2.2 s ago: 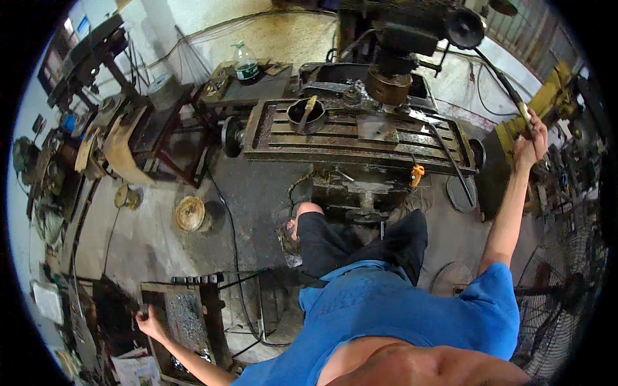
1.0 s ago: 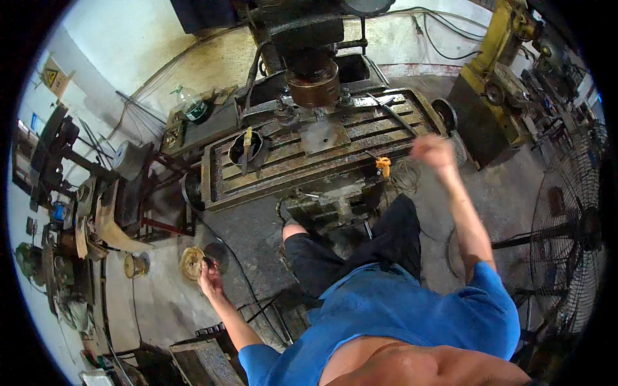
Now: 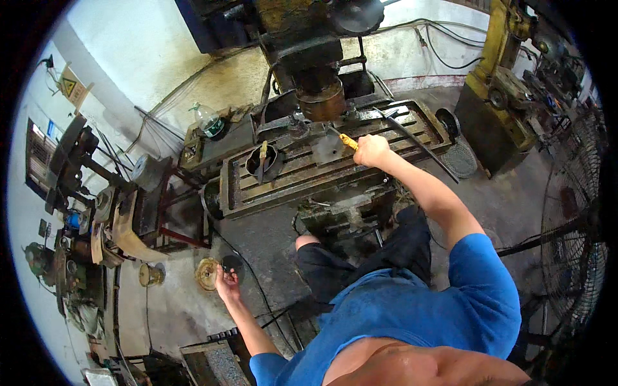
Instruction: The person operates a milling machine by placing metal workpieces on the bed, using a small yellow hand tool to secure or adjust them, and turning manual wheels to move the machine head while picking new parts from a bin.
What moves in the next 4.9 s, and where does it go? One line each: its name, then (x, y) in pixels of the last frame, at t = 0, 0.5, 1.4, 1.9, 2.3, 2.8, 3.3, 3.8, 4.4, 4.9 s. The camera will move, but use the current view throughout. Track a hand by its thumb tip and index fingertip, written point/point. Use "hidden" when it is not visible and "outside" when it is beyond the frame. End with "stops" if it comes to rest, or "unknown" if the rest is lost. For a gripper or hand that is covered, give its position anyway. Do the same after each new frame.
yellow hand tool with thin metal tip: (349, 142) (352, 163) (389, 176) stops
small oil brush: (263, 159) (263, 159) (263, 159) (263, 159) (263, 159) (263, 159) (263, 159) (263, 153) (308, 143) (316, 136)
long feed lever with pale grip: hidden hidden outside outside (462, 26) (459, 50) (458, 47) (450, 49) (454, 52) (450, 56)
small dark metal workpiece: (228, 269) (275, 214) (326, 141) (323, 134) (324, 132) (324, 132) (323, 131) hidden hidden hidden
left hand: (217, 266)/(221, 265) (270, 203)/(272, 206) (325, 146)/(324, 140) (325, 138)/(316, 134) (330, 135)/(320, 134) (328, 135)/(319, 137) (328, 136)/(320, 138) (278, 157)/(267, 147) (298, 153)/(300, 151) (312, 140)/(311, 139)
right hand: (361, 154)/(366, 151) (374, 174)/(377, 168) (393, 180)/(394, 176) (451, 90)/(444, 71) (507, 51)/(494, 35) (491, 80)/(490, 73) (486, 77)/(488, 75) (485, 90)/(486, 83) (484, 78)/(483, 80) (483, 84)/(481, 88)

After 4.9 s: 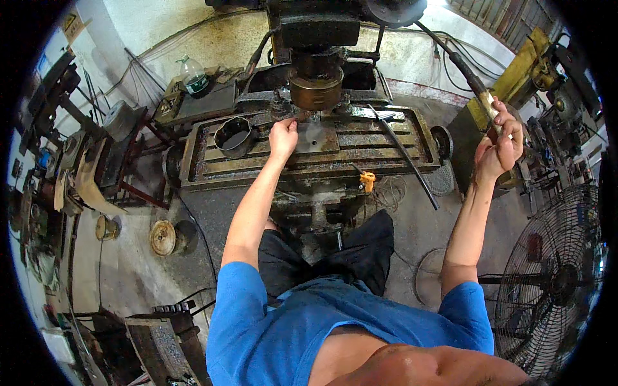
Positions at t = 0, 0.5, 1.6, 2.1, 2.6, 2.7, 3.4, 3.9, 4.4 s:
yellow hand tool with thin metal tip: (367, 179) (367, 179) (367, 179) (367, 179) (367, 179) (367, 179) (373, 179) (352, 167) (323, 137)
small oil brush: (300, 120) (295, 130) (311, 129) (313, 125) (289, 125) (286, 122) (234, 132) stops
long feed lever with pale grip: (474, 82) (464, 85) (472, 83) (495, 75) (501, 55) (502, 51) (509, 25) stops
small dark metal workpiece: hidden hidden hidden hidden hidden hidden (206, 139) (171, 215) (142, 281)
left hand: (295, 123)/(294, 121) (282, 138)/(286, 135) (295, 142)/(295, 136) (299, 135)/(300, 131) (285, 131)/(283, 127) (270, 136)/(268, 130) (214, 160)/(204, 149) (174, 220)/(171, 207) (147, 279)/(144, 275)
right hand: (505, 128)/(502, 130) (491, 141)/(491, 140) (503, 127)/(500, 127) (541, 83)/(526, 90) (548, 44)/(551, 40) (546, 82)/(551, 68) (364, 194)/(363, 188) (367, 195)/(368, 181) (338, 152)/(346, 149)

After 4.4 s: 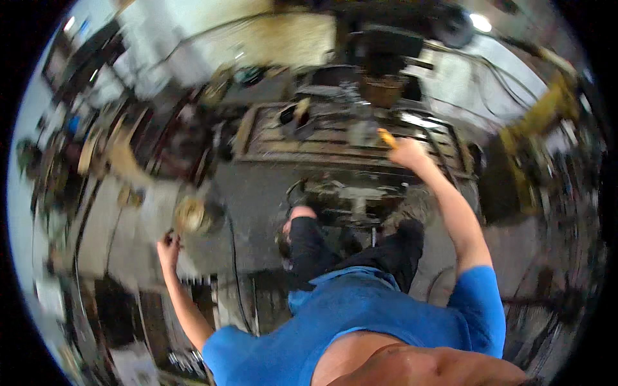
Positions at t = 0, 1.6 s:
yellow hand tool with thin metal tip: (386, 138) (386, 168)
small dark metal workpiece: (170, 237) (167, 350)
left hand: (176, 236)/(174, 231) (179, 348)/(176, 350)
right hand: (398, 154)/(403, 153) (400, 190)/(403, 184)

